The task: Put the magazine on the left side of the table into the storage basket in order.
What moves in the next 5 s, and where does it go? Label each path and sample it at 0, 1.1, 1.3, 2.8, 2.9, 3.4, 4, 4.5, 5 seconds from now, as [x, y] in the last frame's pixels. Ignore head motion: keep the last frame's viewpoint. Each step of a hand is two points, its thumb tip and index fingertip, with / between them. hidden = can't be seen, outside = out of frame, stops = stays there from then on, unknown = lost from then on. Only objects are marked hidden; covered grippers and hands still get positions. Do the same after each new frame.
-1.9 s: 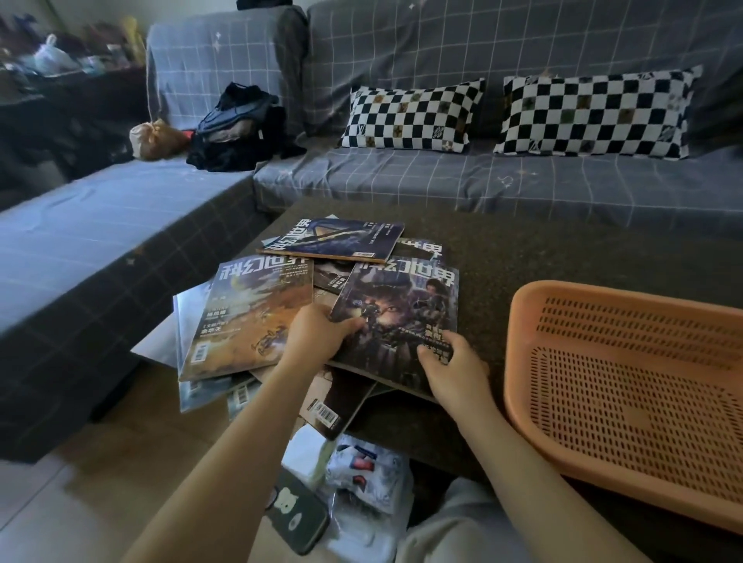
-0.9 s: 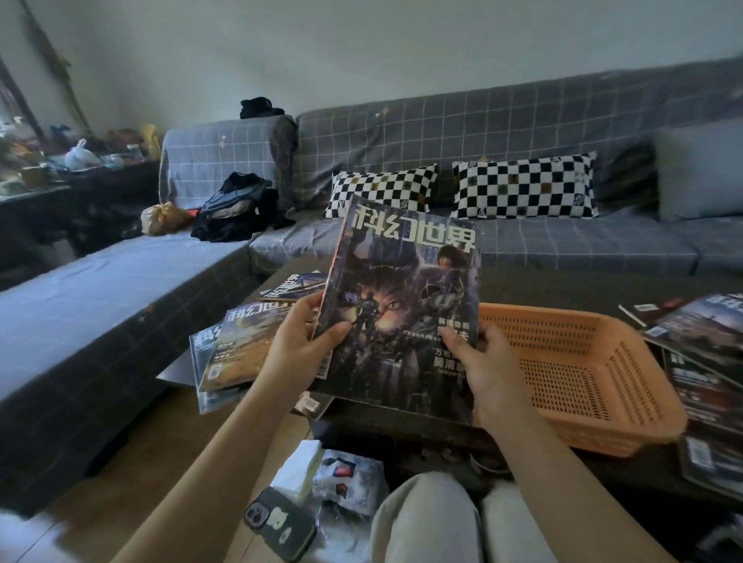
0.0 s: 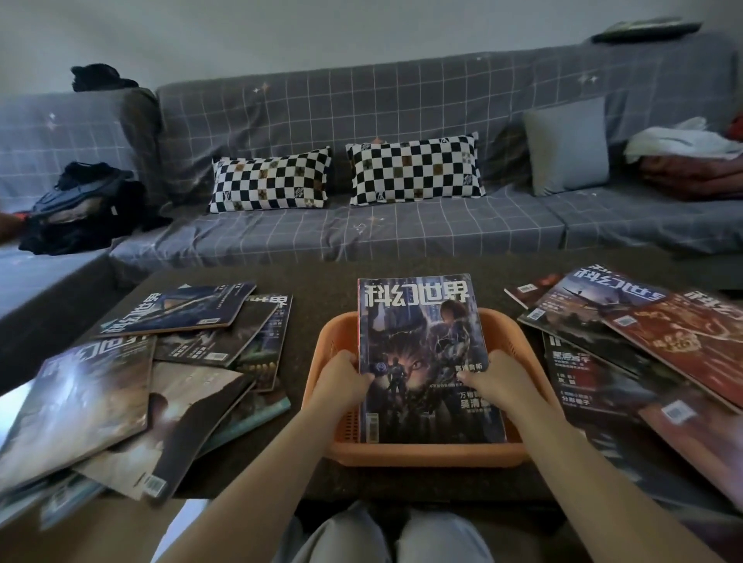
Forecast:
magazine with orange desert cover: [84, 400] [84, 400] [84, 400] [109, 408] [112, 412] [186, 363] [398, 322] [433, 347] [425, 355]
left hand: [370, 371]/[362, 364] [285, 344]/[274, 323] [220, 359]/[216, 345] [48, 457]/[32, 465] [37, 470]/[22, 474] [82, 447]/[73, 433] [337, 363]/[324, 339] [385, 374]/[368, 357] [373, 385]/[373, 399]
right hand: [458, 371]/[468, 370] [334, 333]/[348, 307] [266, 351]/[279, 327] [178, 411]/[194, 402] [179, 418]/[196, 413] [234, 386]/[255, 358] [445, 347]/[458, 320] [473, 363]/[480, 350] [458, 381]/[472, 371]

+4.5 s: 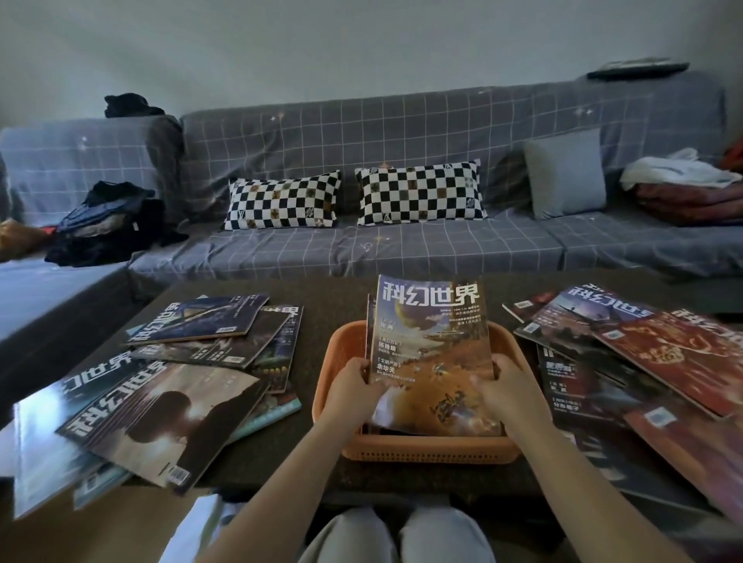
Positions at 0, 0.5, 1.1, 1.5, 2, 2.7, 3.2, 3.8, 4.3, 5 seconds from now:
magazine with sunset silhouette cover: [168, 418] [168, 418] [168, 418] [168, 418] [168, 418] [152, 417] [149, 430] [113, 442] [287, 366] [436, 355]
left hand: [389, 376]/[373, 361] [377, 386]/[378, 399] [382, 382]/[375, 402] [380, 384]/[377, 401] [322, 352]/[310, 329] [163, 437]/[150, 428] [135, 450]/[121, 453] [65, 471]/[53, 460] [235, 389]/[222, 362] [396, 348]/[399, 340]
right hand: [469, 367]/[476, 357] [456, 385]/[469, 377] [458, 388]/[465, 376] [453, 385]/[467, 377] [366, 352]/[373, 330] [230, 403]/[243, 380] [231, 403]/[243, 396] [199, 427]/[207, 417] [332, 367]/[339, 342] [469, 358]/[477, 328]

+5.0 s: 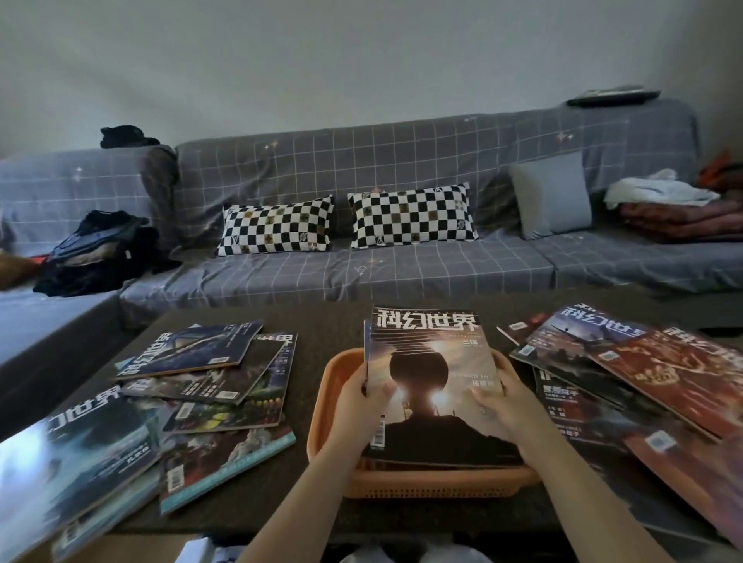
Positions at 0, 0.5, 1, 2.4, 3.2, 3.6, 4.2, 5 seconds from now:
left hand: [393, 376]/[395, 368] [376, 390]/[382, 390] [372, 391]/[383, 403] [374, 394]/[374, 401] [302, 351]/[302, 340] [229, 351]/[231, 345] [211, 351]/[206, 354] [208, 356]/[204, 351]
right hand: [466, 385]/[473, 354] [455, 397]/[468, 380] [457, 394]/[469, 392] [459, 390]/[458, 383] [346, 336]/[352, 320] [267, 337]/[267, 332] [232, 346]/[244, 348] [227, 330]/[251, 320]

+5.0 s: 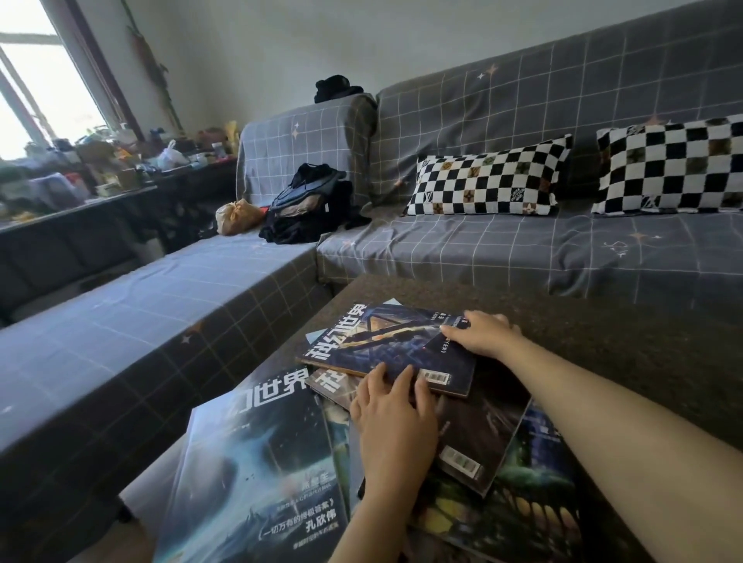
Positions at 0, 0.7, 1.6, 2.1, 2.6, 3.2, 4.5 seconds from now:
magazine with navy spacecraft cover: [395, 344] [422, 398] outside hidden outside outside outside
left hand: [420, 373]/[410, 357] [392, 428]/[374, 427] outside outside outside outside [458, 483]/[439, 442]
right hand: [438, 324]/[466, 311] [468, 419]/[515, 415] unknown

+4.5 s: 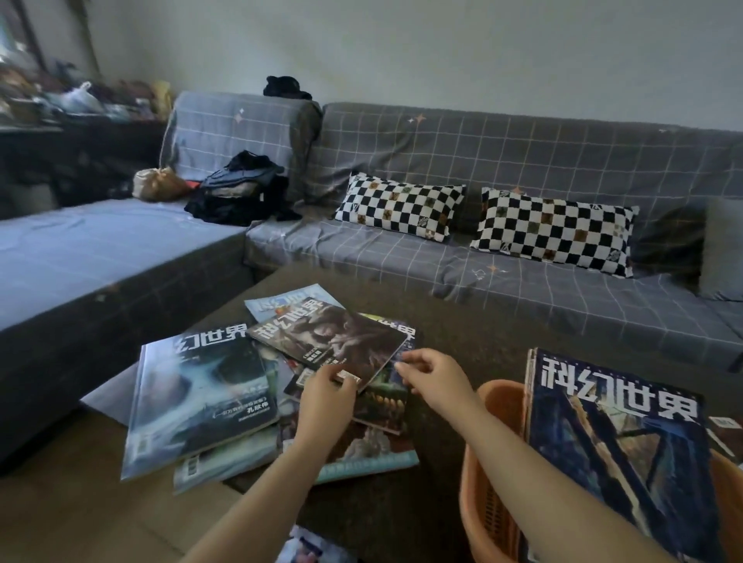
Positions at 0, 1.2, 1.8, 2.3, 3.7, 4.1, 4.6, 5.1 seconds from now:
magazine with gray-brown armored figure cover: [330, 339] [338, 386] [558, 416] [654, 476] [632, 487] [647, 462] stops
magazine with purple-green forest cover: [377, 395] [377, 395] [377, 395] [377, 395] [377, 395] [377, 395] [362, 364] [358, 372]
left hand: [348, 372]/[340, 358] [293, 404]/[296, 397] [468, 428]/[472, 403] [563, 464]/[568, 438] [546, 476]/[559, 493] [461, 412]/[466, 394] [330, 376]/[325, 361] [325, 373]/[313, 381]
right hand: [395, 364]/[398, 357] [384, 385]/[399, 385] [621, 449]/[624, 421] [708, 513]/[724, 496] [669, 522]/[677, 491] [529, 445]/[538, 413] [383, 388]/[401, 389] [387, 387]/[397, 389]

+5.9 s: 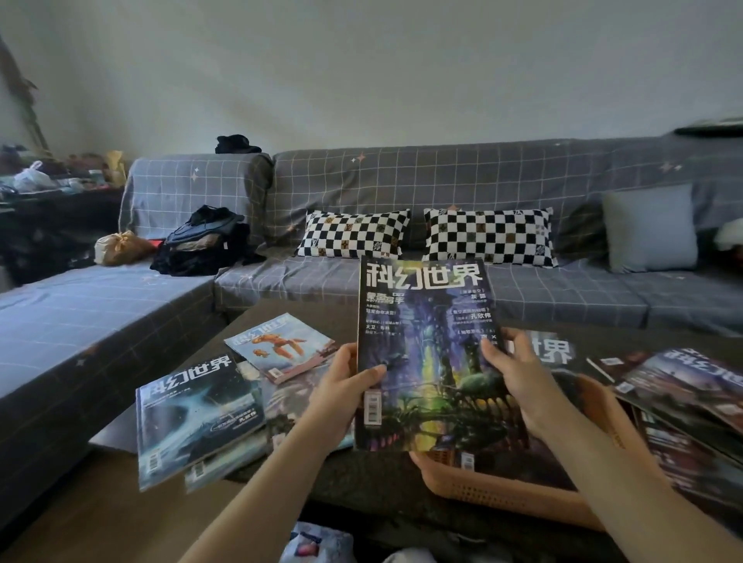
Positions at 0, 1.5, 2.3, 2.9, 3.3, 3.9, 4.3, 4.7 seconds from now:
magazine with purple-green forest cover: [433, 354] [524, 408] [529, 402] stops
magazine with white spirals and teal stripe: [296, 404] [296, 404] [296, 404] [312, 400] [310, 404] [308, 450] [306, 422] [415, 384]
left hand: [386, 366]/[379, 353] [462, 380]/[469, 388] [420, 357]/[414, 348] [305, 409]/[293, 408] [279, 415]/[260, 417] [256, 483]/[257, 460] [236, 462]/[240, 436] [337, 395]/[341, 374]
right hand: [481, 340]/[488, 335] [567, 405]/[577, 398] [479, 361]/[497, 337] [347, 404]/[366, 391] [350, 416]/[375, 412] [351, 482]/[379, 479] [349, 440]/[352, 420] [450, 398]/[453, 375]

